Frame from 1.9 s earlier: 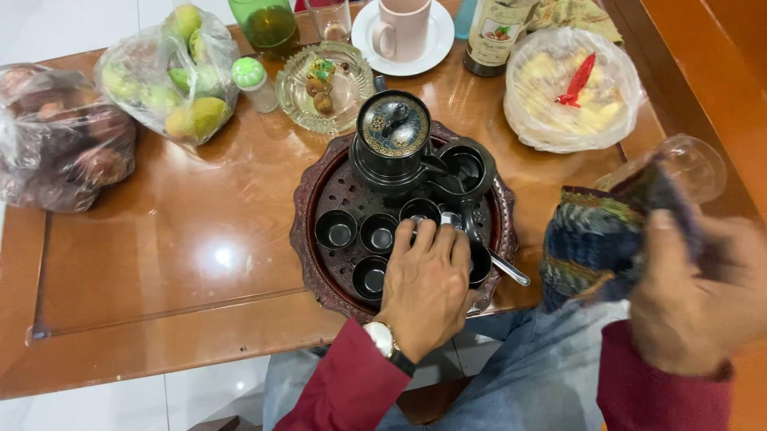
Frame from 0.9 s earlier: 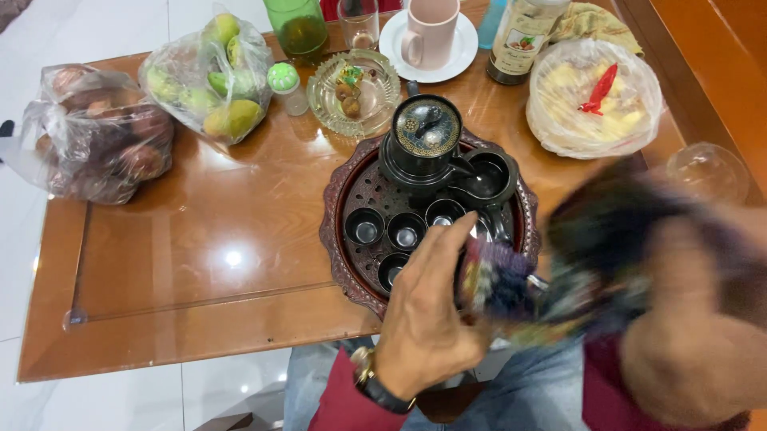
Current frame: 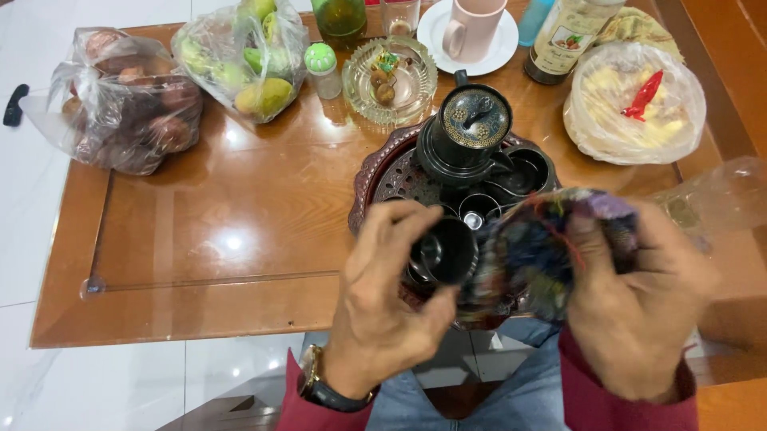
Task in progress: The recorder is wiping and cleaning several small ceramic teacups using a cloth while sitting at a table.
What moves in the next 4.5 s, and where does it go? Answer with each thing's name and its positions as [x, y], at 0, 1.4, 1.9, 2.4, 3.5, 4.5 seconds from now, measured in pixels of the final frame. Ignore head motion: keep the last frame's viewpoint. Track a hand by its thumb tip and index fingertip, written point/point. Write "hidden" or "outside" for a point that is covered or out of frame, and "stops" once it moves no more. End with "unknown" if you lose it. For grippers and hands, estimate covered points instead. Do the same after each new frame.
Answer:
multicolored woven cloth: [539, 254] [474, 251] [472, 252] [458, 257] [450, 255] [478, 268]
small black teacup: [443, 251] [459, 265] [457, 260] hidden [431, 268] [437, 296]
left hand: [444, 285]/[434, 208] [450, 225]/[455, 230] [447, 211]/[453, 224] [451, 220]/[455, 241] [422, 211]/[418, 241] [456, 261]/[434, 249]
right hand: [584, 204]/[589, 205] [491, 253]/[490, 239] [477, 248]/[485, 239] [480, 257]/[491, 255] [457, 247]/[465, 237] [442, 264]/[447, 257]

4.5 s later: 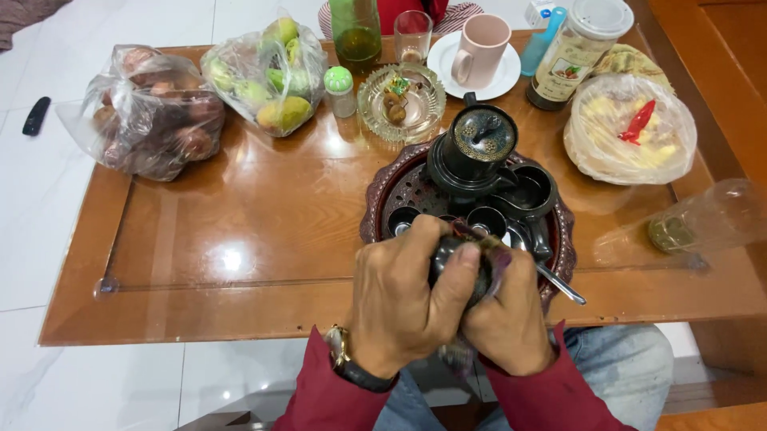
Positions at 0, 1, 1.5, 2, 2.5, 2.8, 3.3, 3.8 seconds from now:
multicolored woven cloth: [485, 261] [465, 264] [456, 272] [475, 271] [472, 283] [493, 276] [495, 299] [481, 272]
small black teacup: [458, 269] [439, 264] hidden hidden hidden [459, 257] [483, 259] [431, 248]
left hand: [472, 243]/[449, 238] [448, 241]/[442, 243] [447, 227]/[426, 257] [457, 225]/[445, 253] [460, 241]/[437, 273] [483, 257]/[465, 229] [474, 263]/[478, 229] [389, 205]/[421, 189]
right hand: [452, 257]/[457, 251] [468, 255]/[460, 241] [451, 254]/[469, 253] [467, 250]/[486, 254] [470, 262]/[480, 250] [473, 264]/[467, 246] [473, 265]/[472, 253] [477, 258]/[460, 252]

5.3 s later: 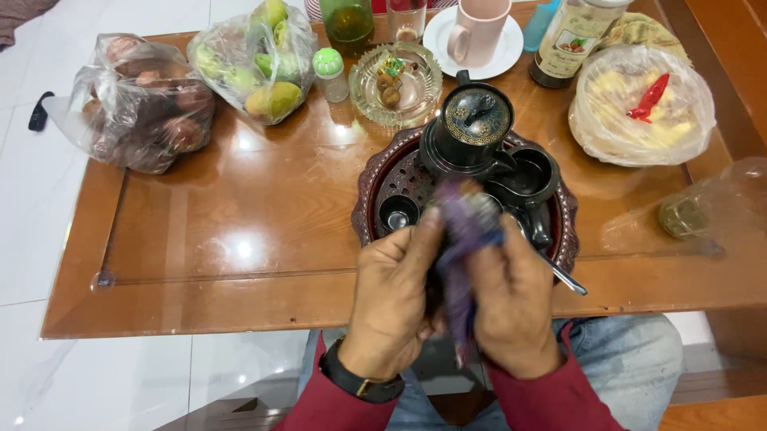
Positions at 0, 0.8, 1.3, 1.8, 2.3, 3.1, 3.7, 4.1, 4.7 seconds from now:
multicolored woven cloth: [461, 251] [525, 214] [512, 214] [522, 218] [473, 218] [413, 246] [415, 247] [418, 252] [421, 255]
small black teacup: [436, 283] [498, 253] [492, 253] [481, 240] [450, 249] hidden hidden hidden hidden
left hand: [430, 217]/[448, 258] [502, 273]/[487, 288] [490, 285]/[474, 274] [473, 262]/[472, 265] [429, 253]/[439, 267] [416, 250]/[431, 237] [403, 246]/[413, 250] [423, 262]/[424, 258] [407, 251]/[409, 244]
right hand: [463, 253]/[457, 221] [542, 209]/[504, 193] [527, 212]/[489, 246] [518, 229]/[506, 229] [514, 235]/[456, 212] [427, 266]/[421, 218] [433, 260]/[451, 194] [430, 267]/[422, 201] [431, 266]/[443, 198]

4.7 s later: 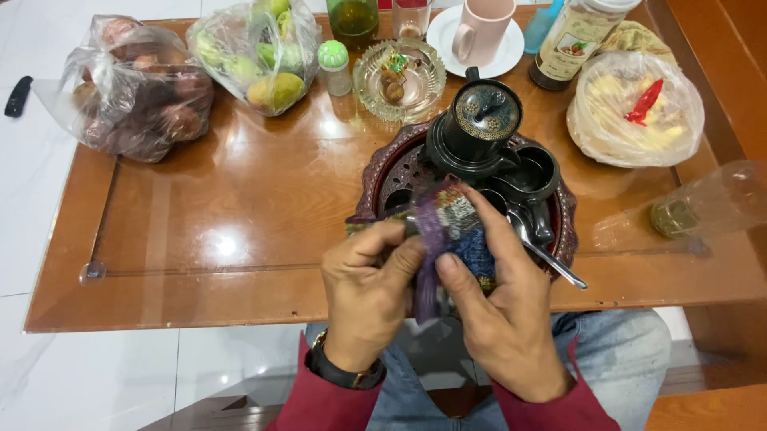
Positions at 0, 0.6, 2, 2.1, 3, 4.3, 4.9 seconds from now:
multicolored woven cloth: [441, 242] [449, 266] [289, 227] [277, 213] [289, 211] [276, 199] [316, 168]
small black teacup: hidden hidden [242, 218] [273, 219] [345, 171] [328, 165] [326, 175]
left hand: [423, 240]/[424, 234] [432, 277]/[429, 281] [257, 238]/[250, 232] [285, 245]/[282, 232] [336, 237]/[322, 194] [302, 237]/[305, 189] [352, 228]/[355, 185]
right hand: [449, 254]/[461, 189] [443, 243]/[434, 208] [324, 278]/[315, 239] [321, 259]/[319, 216] [330, 197]/[354, 136] [309, 185]/[329, 138] [302, 189]/[329, 151]

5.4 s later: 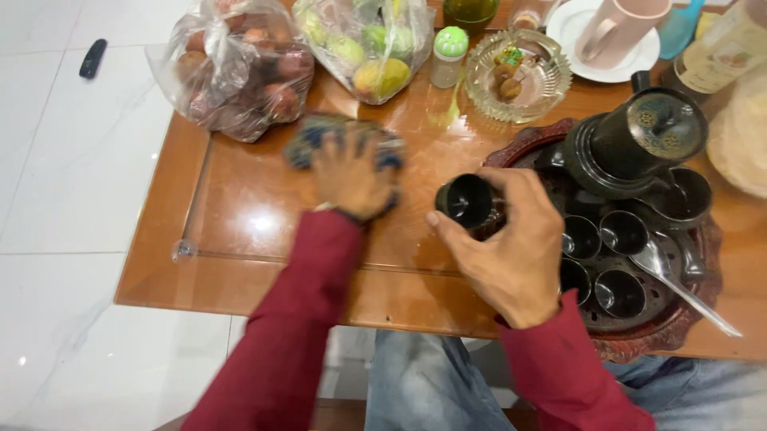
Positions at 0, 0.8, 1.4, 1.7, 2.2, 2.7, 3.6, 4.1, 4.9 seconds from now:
multicolored woven cloth: [345, 156] [393, 164] [339, 240] [233, 198] [250, 209] [198, 215] [404, 256] [710, 275] [548, 268]
small black teacup: [467, 202] [480, 216] [426, 239] [438, 218] [376, 191] [342, 157] [355, 177] stops
small black teacup: [530, 223] [530, 223] [530, 223] [530, 223] [530, 223] [530, 223] [530, 223] [523, 240] [483, 249]
left hand: [390, 169]/[372, 133] [421, 202]/[429, 159] [331, 300]/[371, 248] [265, 226]/[265, 188] [281, 242]/[274, 197] [235, 244]/[220, 206] [359, 200]/[393, 214] [514, 265]/[540, 191] [483, 252]/[487, 227]
right hand: [434, 216]/[475, 180] [450, 229]/[490, 193] [399, 257]/[431, 214] [412, 235]/[444, 194] [365, 211]/[382, 163] [335, 179]/[347, 131] [389, 250]/[406, 194] [700, 239]/[744, 171] [520, 234]/[523, 196]

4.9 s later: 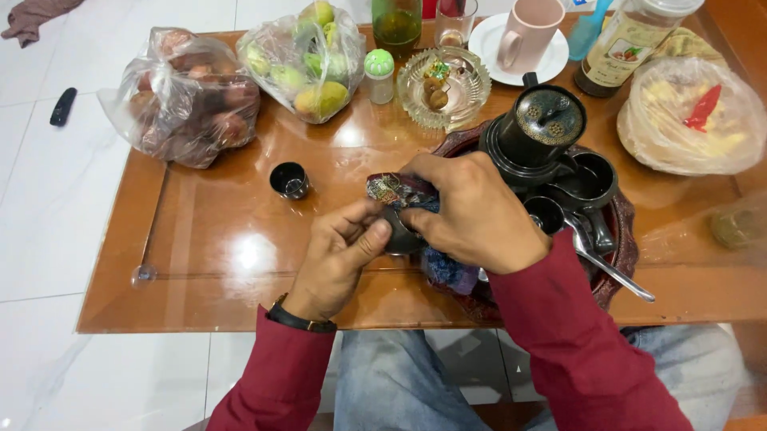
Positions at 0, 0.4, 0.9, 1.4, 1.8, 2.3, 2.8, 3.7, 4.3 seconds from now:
multicolored woven cloth: [429, 233] [417, 256] [405, 229] [407, 253] [405, 269] [392, 266] [385, 250] [375, 257] [393, 270]
small black teacup: [400, 232] [386, 216] [381, 226] [377, 244] [380, 240] [373, 249] [364, 253] [357, 259] [368, 238]
left hand: [391, 231]/[398, 212] [402, 237]/[392, 186] [359, 178]/[375, 197] [345, 194]/[354, 226] [349, 208]/[346, 219] [339, 213]/[338, 225] [338, 220]/[346, 225] [328, 223]/[337, 243] [339, 214]/[341, 228]
right hand: [408, 210]/[408, 179] [398, 213]/[393, 208] [393, 211]/[395, 181] [396, 228]/[395, 217] [372, 237]/[371, 241] [378, 246]/[370, 235] [386, 241]/[387, 228] [375, 253]/[374, 235] [380, 234]/[374, 219]

